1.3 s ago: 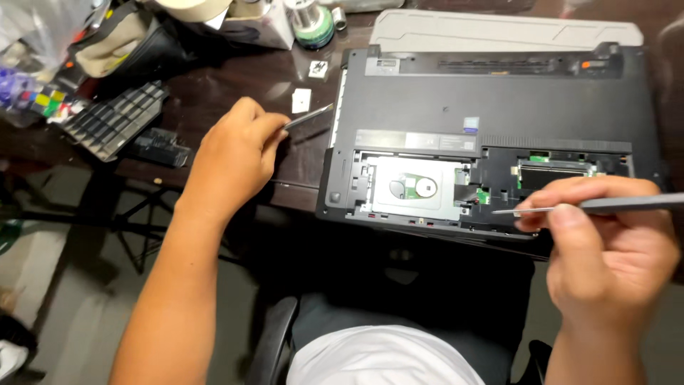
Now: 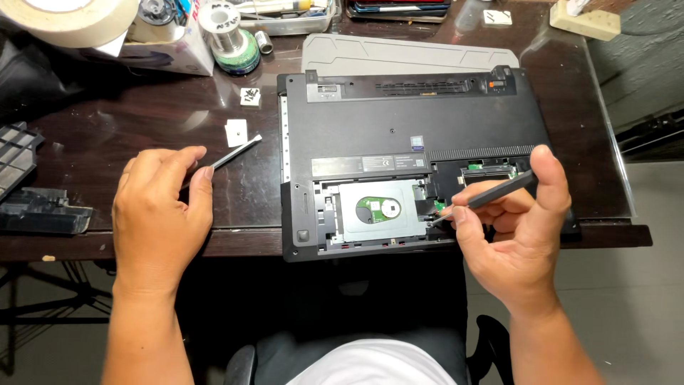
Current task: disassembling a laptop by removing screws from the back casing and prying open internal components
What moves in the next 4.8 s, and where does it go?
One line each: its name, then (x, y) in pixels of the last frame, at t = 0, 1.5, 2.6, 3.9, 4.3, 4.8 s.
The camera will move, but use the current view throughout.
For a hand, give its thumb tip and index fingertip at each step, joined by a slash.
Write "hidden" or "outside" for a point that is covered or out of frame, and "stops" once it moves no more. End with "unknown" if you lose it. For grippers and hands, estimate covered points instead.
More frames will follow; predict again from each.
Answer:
dark gray precision screwdriver: (486, 197) (487, 203) (497, 198) (499, 171) (335, 120) (273, 115)
silver double-ended metal pry tool: (217, 165) (240, 151) (347, 164) (307, 158) (138, 162) (151, 143)
left hand: (201, 171)/(201, 152) (210, 173)/(221, 176) (363, 194)/(361, 179) (331, 163)/(314, 159) (169, 159)/(140, 161) (175, 142)/(166, 138)
right hand: (457, 212)/(535, 154) (443, 213)/(450, 175) (454, 217)/(468, 183) (476, 189)/(464, 181) (323, 153)/(314, 155) (287, 125)/(269, 129)

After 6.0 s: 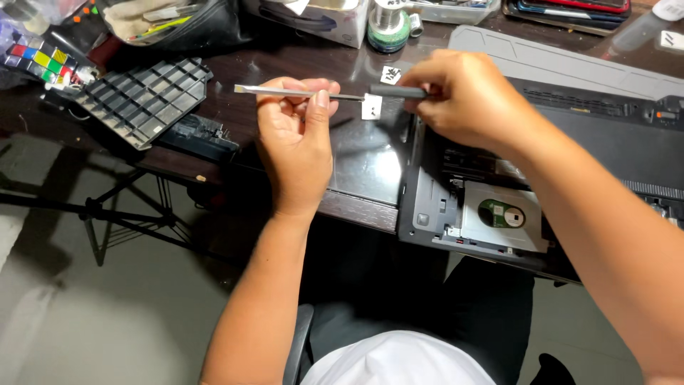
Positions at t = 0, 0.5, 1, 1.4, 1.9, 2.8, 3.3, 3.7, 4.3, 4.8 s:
dark gray precision screwdriver: (406, 93) (683, 171) (648, 174) (647, 180) (623, 184) (618, 188) (619, 192) (624, 194) (654, 190) (645, 189)
silver double-ended metal pry tool: (299, 93) (327, 120) (404, 161) (407, 165) (407, 169) (495, 151) (498, 155) (506, 160) (509, 161) (512, 157)
left hand: (320, 96)/(304, 90) (357, 122)/(331, 111) (427, 171)/(411, 159) (429, 175)/(415, 162) (429, 179)/(414, 165) (515, 165)/(514, 150) (516, 167)/(518, 160) (523, 170)/(524, 166) (524, 171)/(527, 167) (529, 168)/(530, 163)
right hand: (417, 108)/(398, 97) (623, 190)/(642, 174) (597, 189)/outside (595, 193)/outside (614, 188)/(634, 156) (568, 193)/(587, 178) (574, 200)/(592, 181) (574, 201)/(595, 184) (600, 194)/(626, 173) (596, 197)/(622, 175)

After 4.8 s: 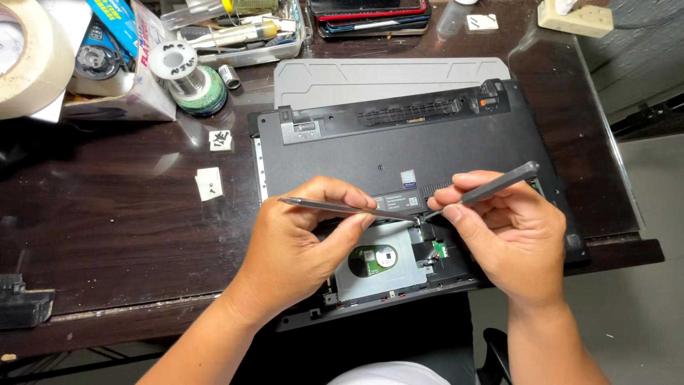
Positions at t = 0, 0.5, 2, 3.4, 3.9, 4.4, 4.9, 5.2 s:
dark gray precision screwdriver: (482, 191) (493, 183) (220, 168) (179, 181) (164, 158) (176, 189) (185, 174) (209, 188)
silver double-ended metal pry tool: (347, 210) (299, 177) (77, 251) outside outside stops
left hand: (367, 216)/(366, 211) (318, 179)/(303, 174) (95, 237)/(85, 244) outside outside outside stops
right hand: (448, 209)/(460, 183) (457, 198)/(468, 178) (225, 179)/(222, 175) (193, 186)/(167, 178) (170, 168)/(165, 162) (186, 189)/(186, 180) (212, 178)/(195, 181) (235, 187)/(212, 185)

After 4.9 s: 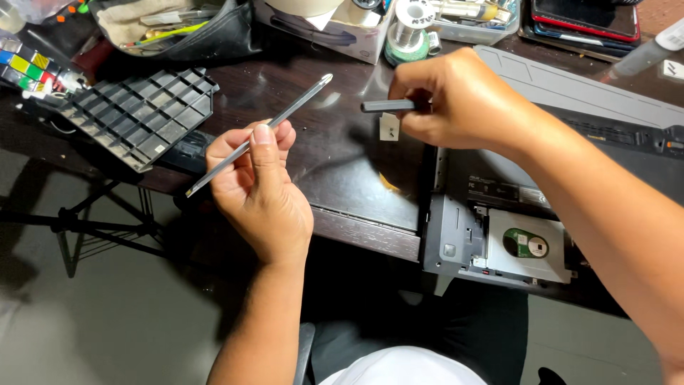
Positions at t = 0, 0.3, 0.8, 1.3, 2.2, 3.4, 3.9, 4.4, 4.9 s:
dark gray precision screwdriver: (395, 106) (394, 128) (373, 139) (570, 130) (564, 216) outside outside outside (653, 370)
silver double-ended metal pry tool: (260, 135) (261, 135) (264, 135) (280, 135) (392, 175) (610, 345) (517, 347) (418, 161) (438, 142)
left hand: (259, 135)/(250, 137) (262, 133)/(252, 135) (263, 133)/(255, 136) (284, 131)/(273, 133) (410, 170)/(405, 168) (645, 383)/outside (554, 310)/(560, 289) (411, 173)/(407, 185) (434, 151)/(430, 141)
right hand: (415, 117)/(401, 114) (418, 134)/(398, 126) (396, 128)/(387, 127) (553, 160)/(528, 130) (546, 221)/(558, 205) (638, 353)/(613, 322) (608, 328)/(623, 308) (633, 323)/(634, 316) (620, 319)/(612, 304)

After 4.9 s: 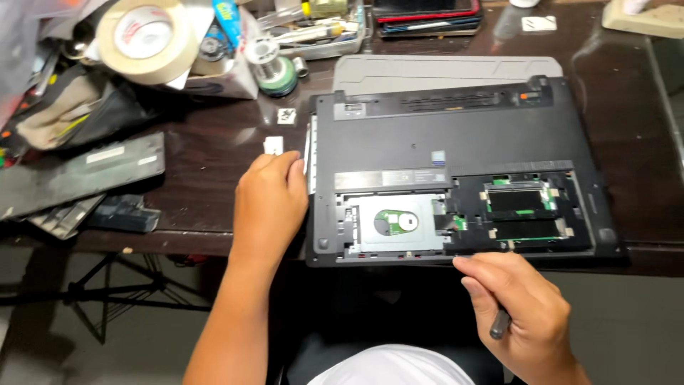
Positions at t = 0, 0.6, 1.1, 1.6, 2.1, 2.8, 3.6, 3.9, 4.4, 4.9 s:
dark gray precision screwdriver: (499, 320) (439, 328) (440, 319) (528, 323) (479, 341) (484, 289) (476, 309) (488, 312) (494, 308) (494, 313)
silver double-ended metal pry tool: (307, 156) hidden hidden (303, 178) stops
left hand: (297, 166)/(300, 157) (387, 272)/(400, 239) (380, 263)/(389, 240) (395, 268)/(394, 244) (367, 270)/(378, 227) (368, 266)/(374, 228) (349, 268)/(355, 234) (348, 279)/(366, 239) (350, 268)/(377, 239) (357, 274)/(379, 232)
right hand: (470, 279)/(461, 266) (427, 291)/(424, 252) (437, 281)/(411, 255) (485, 297)/(467, 257) (439, 324)/(458, 252) (450, 270)/(457, 223) (436, 292)/(450, 229) (440, 298)/(451, 236) (445, 287)/(449, 236) (449, 291)/(453, 241)

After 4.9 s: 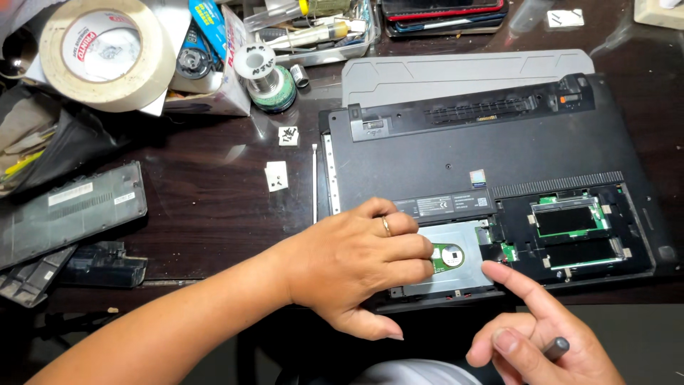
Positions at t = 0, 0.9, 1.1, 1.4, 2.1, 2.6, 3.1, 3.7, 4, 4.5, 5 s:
dark gray precision screwdriver: (553, 352) (561, 342) (561, 342) (557, 343) (550, 346) (558, 350) (533, 326) (474, 309) (460, 309) (466, 316) (461, 306)
left hand: (407, 335)/(421, 274) (403, 318)/(421, 272) (402, 318)/(422, 273) (402, 317)/(419, 272) (401, 314)/(411, 272) (407, 304)/(402, 263) (378, 297)/(373, 298) (384, 316)/(380, 288) (384, 313)/(378, 287) stops
right hand: (498, 330)/(489, 263) (502, 328)/(484, 264) (500, 328)/(483, 265) (499, 334)/(483, 264) (489, 339)/(478, 264) (504, 328)/(494, 266) (590, 317)/(493, 297) (429, 307)/(429, 304) (424, 308)/(423, 309) (421, 307)/(416, 312) (420, 301)/(416, 307)

